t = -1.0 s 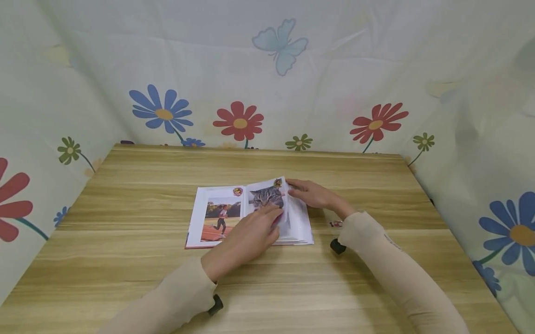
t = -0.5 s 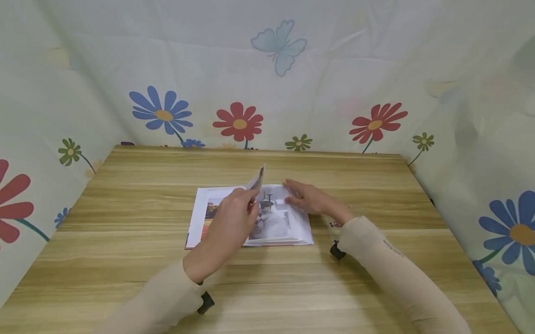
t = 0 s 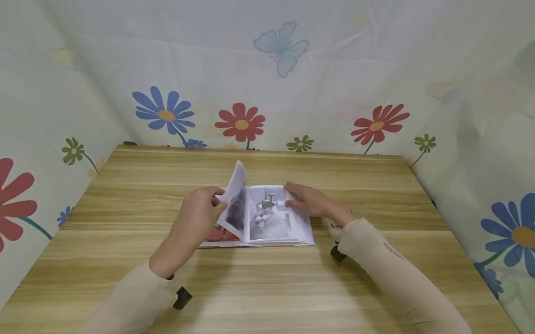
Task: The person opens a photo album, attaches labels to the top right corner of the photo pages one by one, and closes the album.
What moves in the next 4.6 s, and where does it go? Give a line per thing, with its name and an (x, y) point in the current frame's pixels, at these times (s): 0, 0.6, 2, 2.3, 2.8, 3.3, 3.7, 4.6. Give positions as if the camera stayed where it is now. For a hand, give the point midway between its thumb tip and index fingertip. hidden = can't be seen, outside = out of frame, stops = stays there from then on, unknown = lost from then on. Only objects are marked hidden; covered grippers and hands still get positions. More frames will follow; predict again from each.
left hand: (221, 198) (201, 210) (204, 224) (216, 205) (243, 195) (285, 198) (308, 208) (326, 225)
right hand: (279, 192) (279, 192) (282, 190) (290, 186) (308, 187) (330, 201) (336, 213) (331, 222)

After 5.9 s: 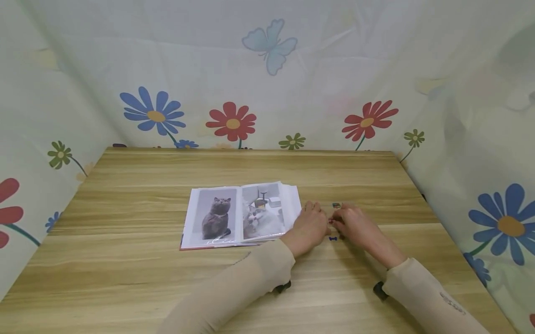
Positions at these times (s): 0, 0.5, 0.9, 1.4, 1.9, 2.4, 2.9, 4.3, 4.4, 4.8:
right hand: (326, 220) (325, 220) (324, 219) (324, 219) (325, 221) (326, 219) (329, 220) (334, 219) (335, 219) (334, 213)

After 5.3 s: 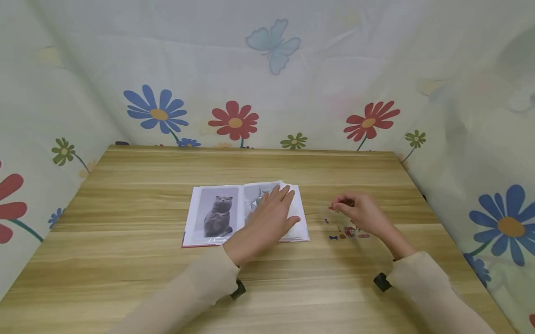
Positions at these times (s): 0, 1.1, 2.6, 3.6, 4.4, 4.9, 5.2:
small red sticker: (332, 208) (277, 185) (233, 188) stops
left hand: (291, 203) (229, 197) (215, 209) (216, 212) stops
right hand: (326, 206) (272, 183) (227, 185) (227, 189) (228, 189) (231, 177) (226, 191)

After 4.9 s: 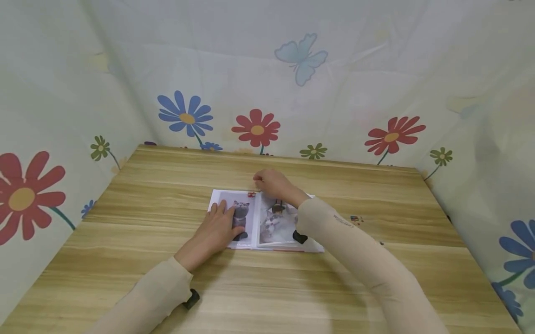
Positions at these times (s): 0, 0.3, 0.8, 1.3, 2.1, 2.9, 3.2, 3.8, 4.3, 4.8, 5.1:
right hand: (250, 182) (245, 195) (244, 203) (246, 200) (245, 201) (247, 200) (247, 198) (244, 203) (244, 201) (245, 200) (245, 197)

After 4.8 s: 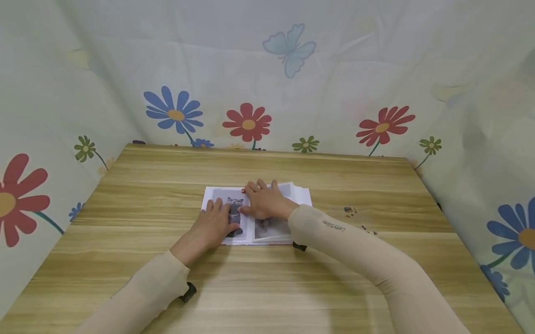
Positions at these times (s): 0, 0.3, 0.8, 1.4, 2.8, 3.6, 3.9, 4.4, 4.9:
left hand: (230, 215) (230, 215) (230, 214) (230, 214) (230, 214) (237, 202) (248, 197) (262, 192) (284, 197)
right hand: (238, 197) (239, 193) (236, 199) (236, 198) (241, 196) (265, 173) (281, 168) (306, 174) (327, 191)

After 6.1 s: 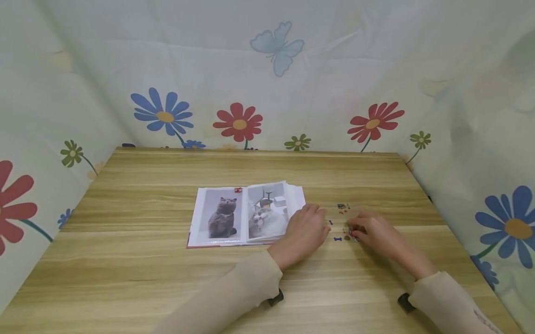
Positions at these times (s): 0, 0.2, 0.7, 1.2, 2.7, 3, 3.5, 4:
round pink cartoon sticker: hidden hidden hidden hidden (352, 232) (355, 236) (357, 239) (360, 243)
right hand: (343, 226) (342, 227) (342, 227) (343, 228) (348, 233) (350, 235) (353, 240) (357, 244)

